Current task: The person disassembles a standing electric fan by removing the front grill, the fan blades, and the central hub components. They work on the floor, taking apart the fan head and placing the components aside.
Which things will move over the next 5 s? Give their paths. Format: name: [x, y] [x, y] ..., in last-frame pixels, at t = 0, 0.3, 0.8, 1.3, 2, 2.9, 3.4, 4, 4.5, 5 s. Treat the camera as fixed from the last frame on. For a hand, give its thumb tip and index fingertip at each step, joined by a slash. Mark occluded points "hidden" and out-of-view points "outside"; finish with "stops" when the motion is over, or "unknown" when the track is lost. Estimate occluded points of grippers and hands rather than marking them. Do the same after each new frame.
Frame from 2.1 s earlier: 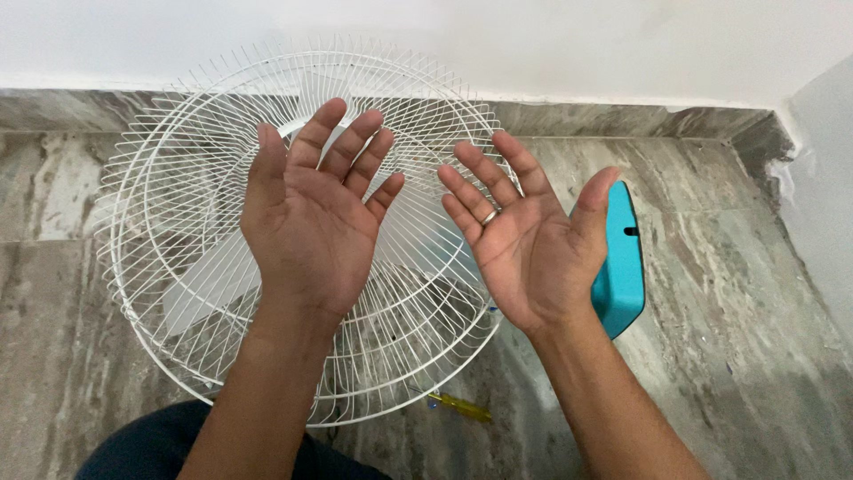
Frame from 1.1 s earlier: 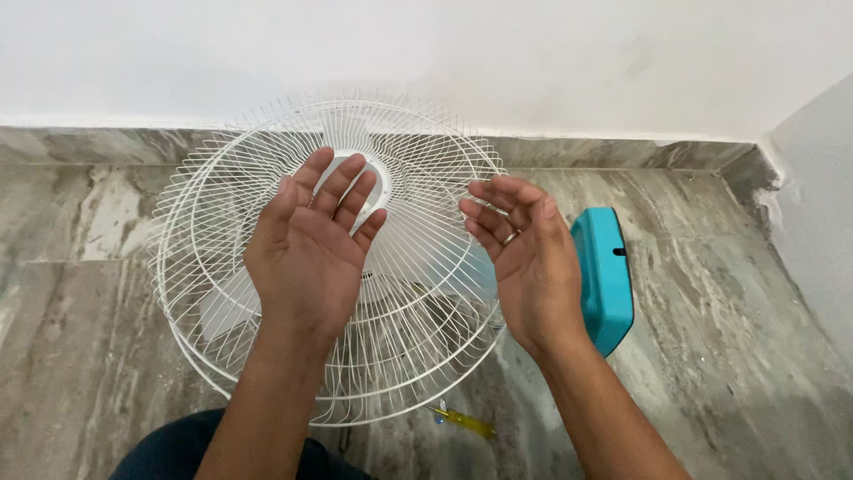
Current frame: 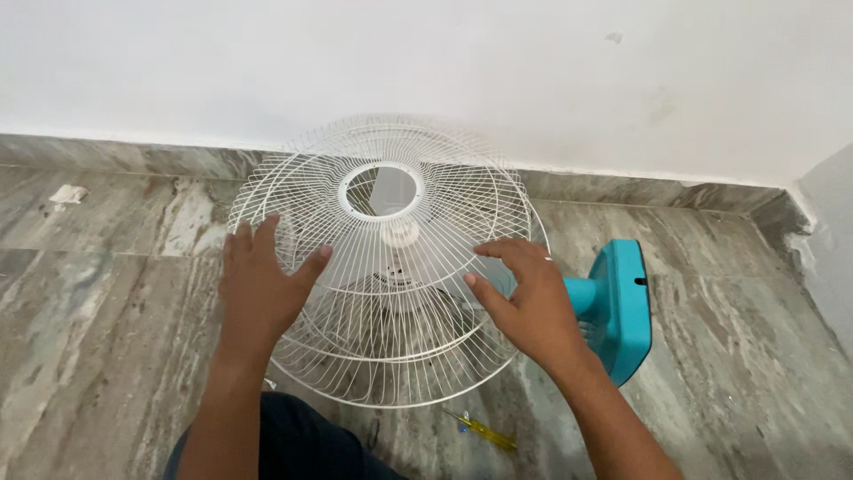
white wire front fan grill: [381, 209] [388, 218] [394, 218] [387, 223] [389, 226] [388, 228] [388, 230] [393, 241] stops
left hand: [332, 250]/[271, 215] [310, 248]/[240, 227] [315, 253]/[254, 225] [283, 240]/[253, 250] [285, 244]/[235, 225] [293, 251]/[228, 238] [306, 287]/[220, 269] [317, 305]/[255, 241] [332, 331]/[273, 274] [369, 370]/[297, 317]
right hand: [470, 278]/[477, 252] [478, 272]/[488, 244] [462, 288]/[498, 225] [474, 270]/[504, 238] [501, 244]/[535, 211] [494, 249]/[536, 207] [502, 222]/[530, 186] [516, 271]/[568, 253] [523, 267]/[553, 251] [516, 227]/[546, 219]

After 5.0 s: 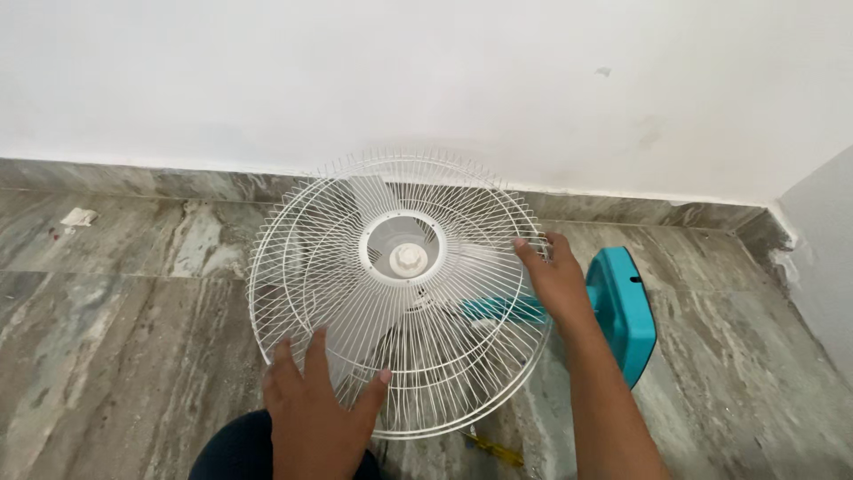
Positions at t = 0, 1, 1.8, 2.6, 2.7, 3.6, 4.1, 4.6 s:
white wire front fan grill: [403, 259] [537, 232] [800, 293] [773, 376] [768, 379] [782, 391] stops
left hand: [385, 374]/[317, 325] [515, 347]/[434, 286] [790, 291]/[758, 237] [744, 377]/[715, 330] [740, 381]/[720, 336] [825, 403]/[815, 329] [601, 413]/[577, 345] [490, 354]/[460, 301]
right hand: [518, 242]/[544, 235] [700, 241]/[729, 236] outside outside outside outside [635, 386]/[671, 348] [512, 351]/[540, 310]

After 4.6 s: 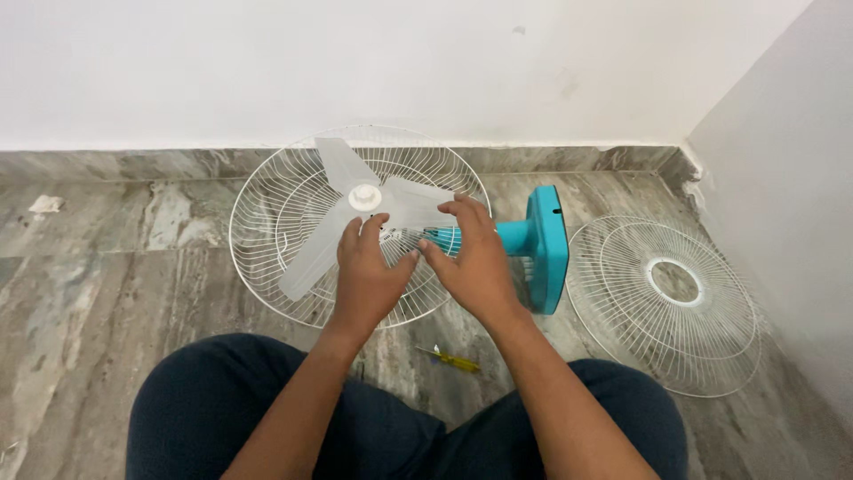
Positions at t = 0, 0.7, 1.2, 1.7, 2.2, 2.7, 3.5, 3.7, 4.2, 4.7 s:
translucent three-blade fan propeller: [364, 203] [364, 203] [376, 227] [373, 231] [368, 228] [372, 228] stops
white plastic blade lock nut: [364, 196] [364, 196] [367, 215] stops
left hand: [413, 257]/[383, 215] [365, 198]/[352, 171] [363, 211]/[351, 189] [361, 207]/[355, 187] stops
right hand: [424, 245]/[444, 208] [388, 213]/[395, 173] [366, 212]/[368, 186] [370, 212]/[369, 188] [373, 215]/[371, 189] [374, 214]/[370, 188] [373, 220]/[370, 187] [372, 219]/[371, 187] [369, 218]/[371, 186] [365, 219]/[374, 187]

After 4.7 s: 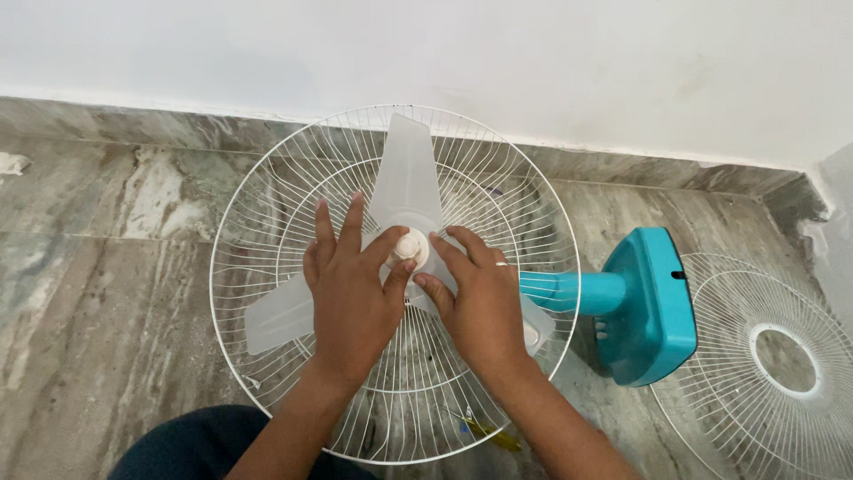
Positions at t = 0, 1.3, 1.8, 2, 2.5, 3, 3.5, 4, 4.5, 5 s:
left hand: [414, 258]/[405, 232] [408, 264]/[410, 240] [412, 263]/[407, 239] [413, 264]/[394, 233] [412, 261]/[394, 240] [410, 255]/[396, 235] [419, 245]/[387, 239] [421, 245]/[400, 244] [419, 249]/[400, 238] [407, 262]/[407, 234]
right hand: [417, 281]/[434, 235] [415, 302]/[428, 239] [416, 301]/[429, 238] [416, 300]/[430, 238] [418, 301]/[431, 235] [417, 298]/[431, 232] [415, 300]/[431, 232] [418, 299]/[432, 232] [415, 302]/[432, 235] [419, 308]/[428, 241]

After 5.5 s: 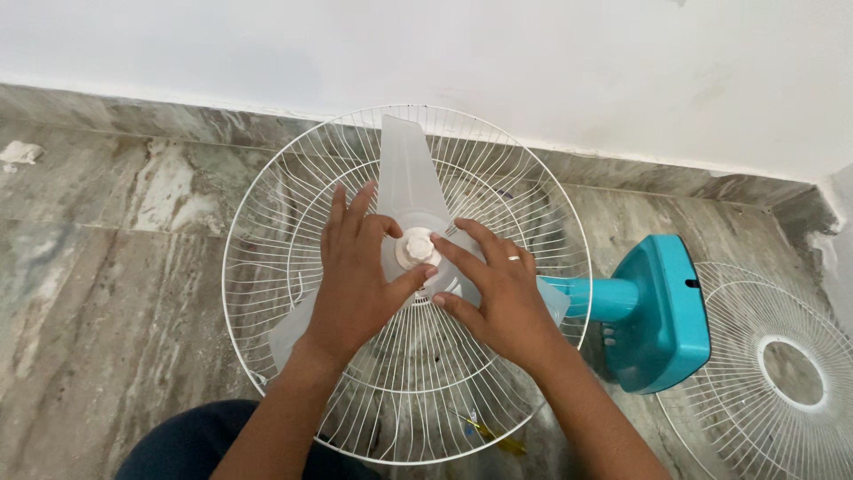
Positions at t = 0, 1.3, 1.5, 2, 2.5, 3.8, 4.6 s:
left hand: [434, 270]/[398, 231] [413, 270]/[406, 237] [406, 266]/[405, 235] [406, 266]/[401, 241] [400, 256]/[400, 244] [405, 265]/[403, 242] [409, 268]/[402, 241]

